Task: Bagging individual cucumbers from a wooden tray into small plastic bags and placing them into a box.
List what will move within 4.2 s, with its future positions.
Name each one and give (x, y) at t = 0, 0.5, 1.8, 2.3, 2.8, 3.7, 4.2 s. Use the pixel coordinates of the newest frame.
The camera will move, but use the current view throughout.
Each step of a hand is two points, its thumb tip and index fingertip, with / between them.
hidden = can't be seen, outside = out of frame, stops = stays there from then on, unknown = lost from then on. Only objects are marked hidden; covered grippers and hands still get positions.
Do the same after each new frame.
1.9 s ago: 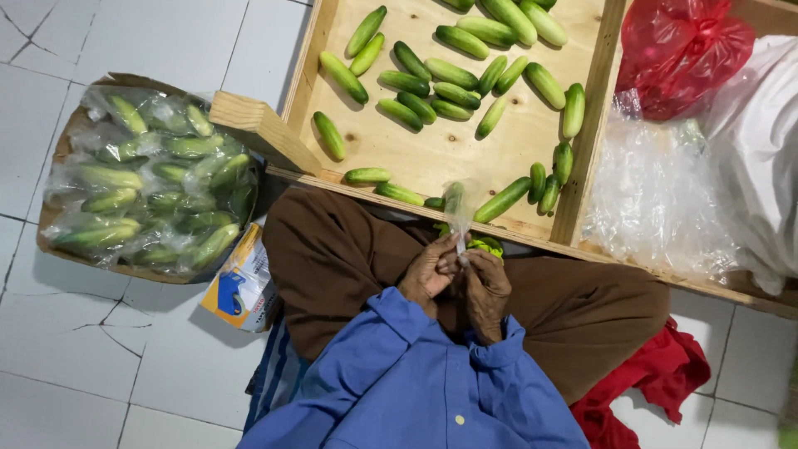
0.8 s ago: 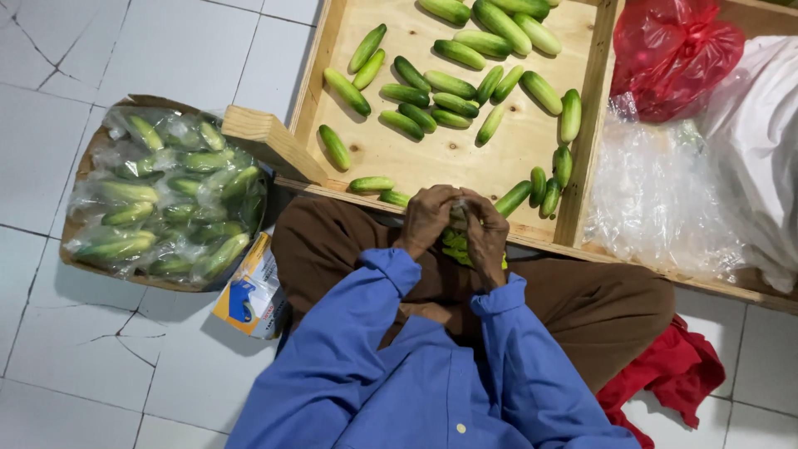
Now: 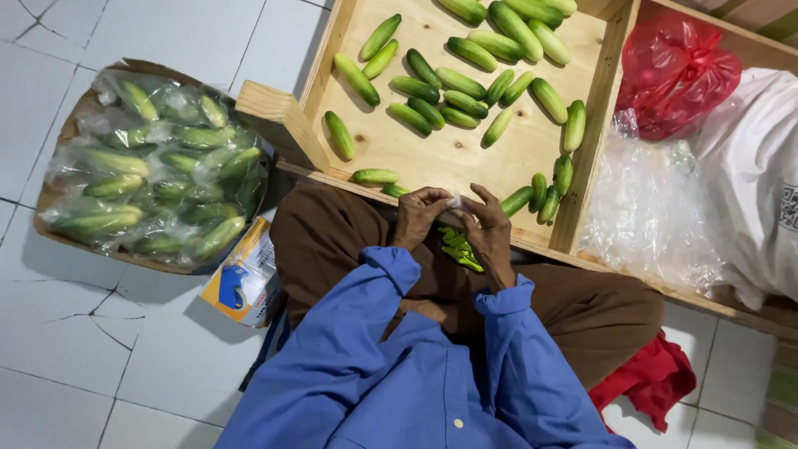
dark green cucumber in a clear bag: (453, 212) (457, 216) (450, 206) (452, 211) (447, 215) (257, 248) (197, 235)
left hand: (453, 200)/(452, 196) (462, 213)/(460, 199) (452, 194)/(450, 208) (454, 195)/(447, 193) (445, 201)/(446, 192) (192, 264)/(198, 259) (135, 256)/(137, 258)
right hand: (457, 213)/(459, 199) (459, 206)/(462, 212) (453, 208)/(455, 189) (464, 205)/(456, 199) (457, 201)/(449, 194) (255, 258)/(263, 233) (203, 237)/(213, 224)

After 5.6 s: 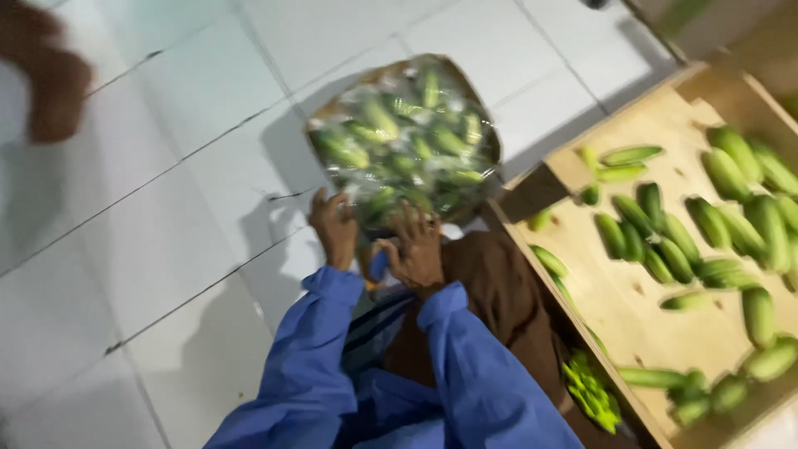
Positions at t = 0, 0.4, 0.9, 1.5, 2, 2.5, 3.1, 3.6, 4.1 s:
light green cucumber: (541, 218) (541, 218) (541, 218) (541, 218) (567, 242) (586, 272) (616, 318) (586, 293) (628, 377)
yellow-green cloth: (591, 390) (591, 390) (591, 390) (591, 390) (591, 390) (591, 390) (604, 399) (575, 377) (637, 431)
left hand: (346, 205)/(347, 199) (404, 227)/(406, 220) (557, 263)/(570, 260) (541, 234)/(547, 222) (544, 247)/(567, 251) (582, 301)/(622, 295) (611, 309)/(612, 289) (580, 271)/(579, 256) (625, 349)/(623, 328)
right hand: (379, 242)/(389, 216) (439, 244)/(448, 224) (565, 273)/(568, 266) (532, 258)/(530, 243) (549, 259)/(543, 270) (594, 308)/(591, 300) (589, 393)/(594, 382) (573, 388)/(570, 385) (634, 445)/(651, 437)

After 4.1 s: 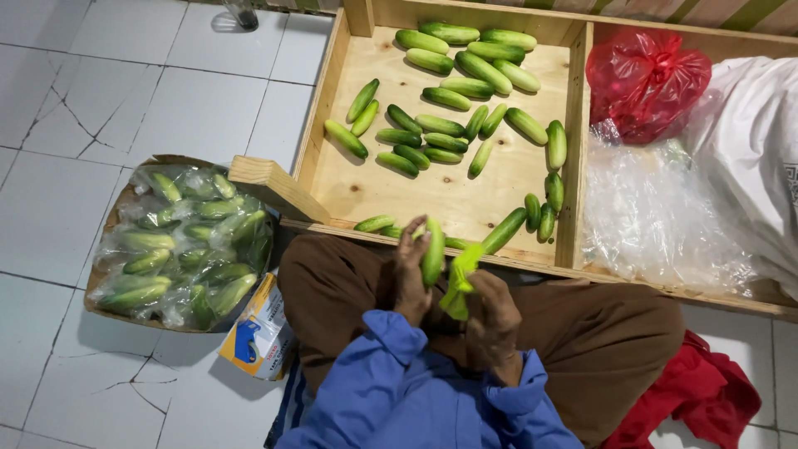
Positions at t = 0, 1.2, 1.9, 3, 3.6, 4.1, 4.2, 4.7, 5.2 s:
light green cucumber: (433, 252) (472, 283) (467, 295) (473, 250) (544, 233) (621, 204) (623, 202) (610, 198) (500, 237)
yellow-green cloth: (460, 282) (490, 258) (473, 281) (458, 301) (473, 284) stops
small clear plastic bag: hidden hidden hidden hidden hidden hidden hidden (604, 213) (536, 235)
left hand: (425, 234)/(422, 219) (468, 259)/(479, 247) (458, 256)/(464, 244) (446, 232)/(467, 239) (527, 212)/(529, 223) (614, 189)/(604, 201) (616, 187)/(607, 198) (596, 176)/(601, 189) (492, 214)/(511, 218)
right hand: (470, 292)/(468, 278) (499, 323)/(502, 304) (479, 299)/(478, 287) (475, 277)/(480, 290) (546, 262)/(559, 243) (582, 231)/(580, 217) (584, 225)/(581, 215) (596, 222)/(618, 192) (532, 266)/(519, 255)

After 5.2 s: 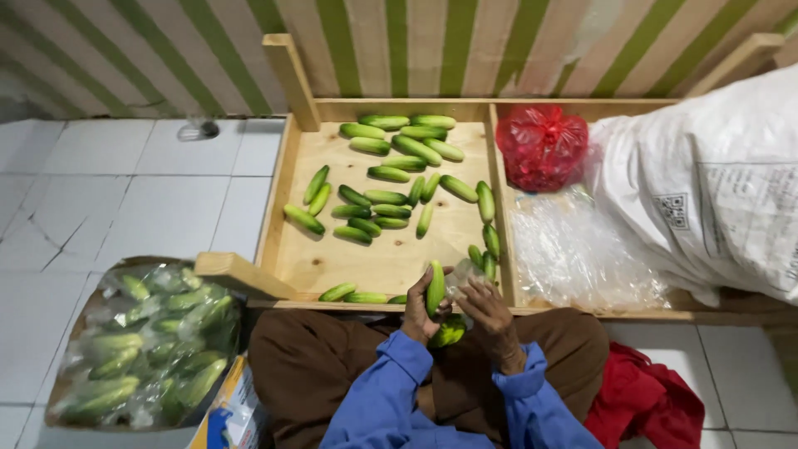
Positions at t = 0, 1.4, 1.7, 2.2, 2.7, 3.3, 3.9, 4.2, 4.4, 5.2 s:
light green cucumber: (435, 288) (423, 292) (447, 287) (449, 283) (434, 293) (437, 298) (425, 328) (430, 322) (425, 321) (406, 314)
small clear plastic bag: (465, 282) (383, 262) (383, 271) (401, 286) (394, 284) (396, 288) (398, 287) (393, 290) (389, 292) (394, 310)
left hand: (433, 268)/(451, 269) (403, 288)/(394, 262) (408, 305)/(401, 275) (386, 298)/(384, 295) (391, 304)/(393, 298) (385, 309)/(389, 308) (404, 312)/(405, 304) (418, 332)/(422, 322) (418, 330)/(421, 325) (398, 327)/(397, 320)
right hand: (466, 309)/(455, 301) (423, 299)/(428, 281) (447, 279)/(437, 278) (423, 286)/(439, 285) (406, 303)/(422, 295) (410, 307)/(426, 298) (417, 340)/(438, 308) (418, 334)/(434, 314) (416, 342)/(429, 321) (426, 333)/(435, 340)

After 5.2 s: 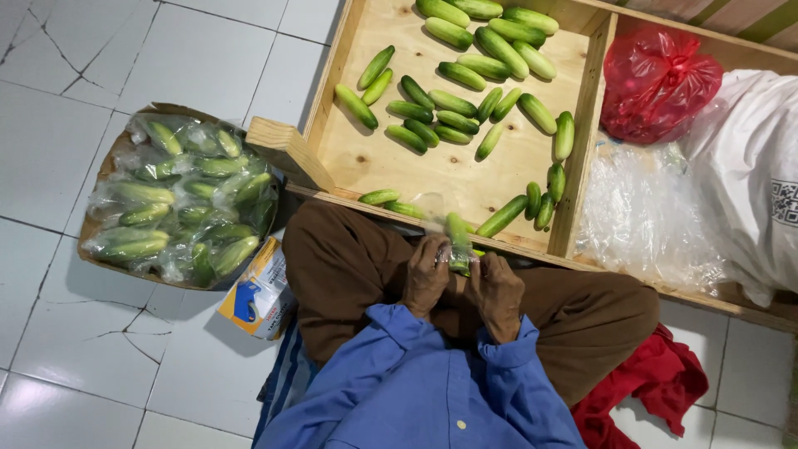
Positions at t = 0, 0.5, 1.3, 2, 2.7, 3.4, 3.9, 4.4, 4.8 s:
light green cucumber: (458, 237) (455, 234) (479, 232) (491, 230) (474, 232) hidden hidden (458, 254) (459, 257)
small clear plastic bag: (446, 229) (453, 231) (479, 229) (491, 229) (477, 228) (488, 230) (490, 232) (466, 250) (483, 240)
left hand: (447, 248)/(449, 241) (453, 244)/(452, 226) (459, 219)/(466, 221) (488, 224)/(486, 230) (491, 220)/(484, 225) (498, 232)/(492, 226) (507, 224)/(496, 215) (486, 237)/(480, 216) (477, 237)/(476, 229)
right hand: (473, 260)/(481, 269) (480, 249)/(473, 231) (505, 225)/(503, 217) (507, 310)/(513, 314) (487, 237)/(501, 207) (502, 223)/(507, 216) (496, 227)/(505, 219) (480, 248)/(485, 231) (490, 237)/(495, 228)

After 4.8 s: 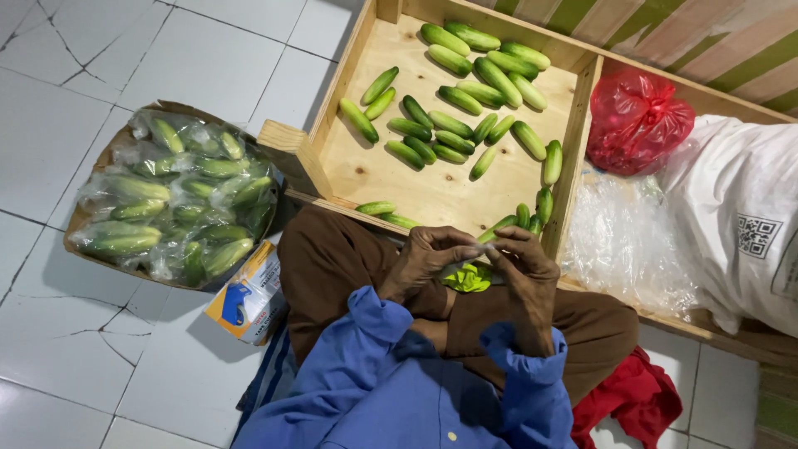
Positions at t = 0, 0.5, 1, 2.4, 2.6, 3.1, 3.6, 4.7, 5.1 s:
light green cucumber: (458, 268) (457, 271) (456, 233) (441, 257) (452, 259) (444, 262) (448, 268) (433, 270) (422, 273)
small clear plastic bag: (481, 253) (465, 265) (457, 230) (442, 252) (452, 253) (444, 256) (448, 261) (431, 264) (424, 265)
left hand: (476, 250)/(475, 242) (482, 249)/(484, 248) (434, 222)/(452, 236) (448, 234)/(456, 225) (452, 234)/(455, 231) (450, 223)/(447, 220) (448, 247)/(451, 235) (418, 244)/(424, 250) (423, 250)/(423, 245)
right hand: (489, 250)/(494, 242) (485, 254)/(487, 240) (475, 231)/(484, 221) (456, 232)/(461, 227) (460, 228)/(471, 226) (449, 238)/(452, 229) (459, 240)/(450, 243) (438, 272)/(431, 250) (420, 264)/(424, 256)

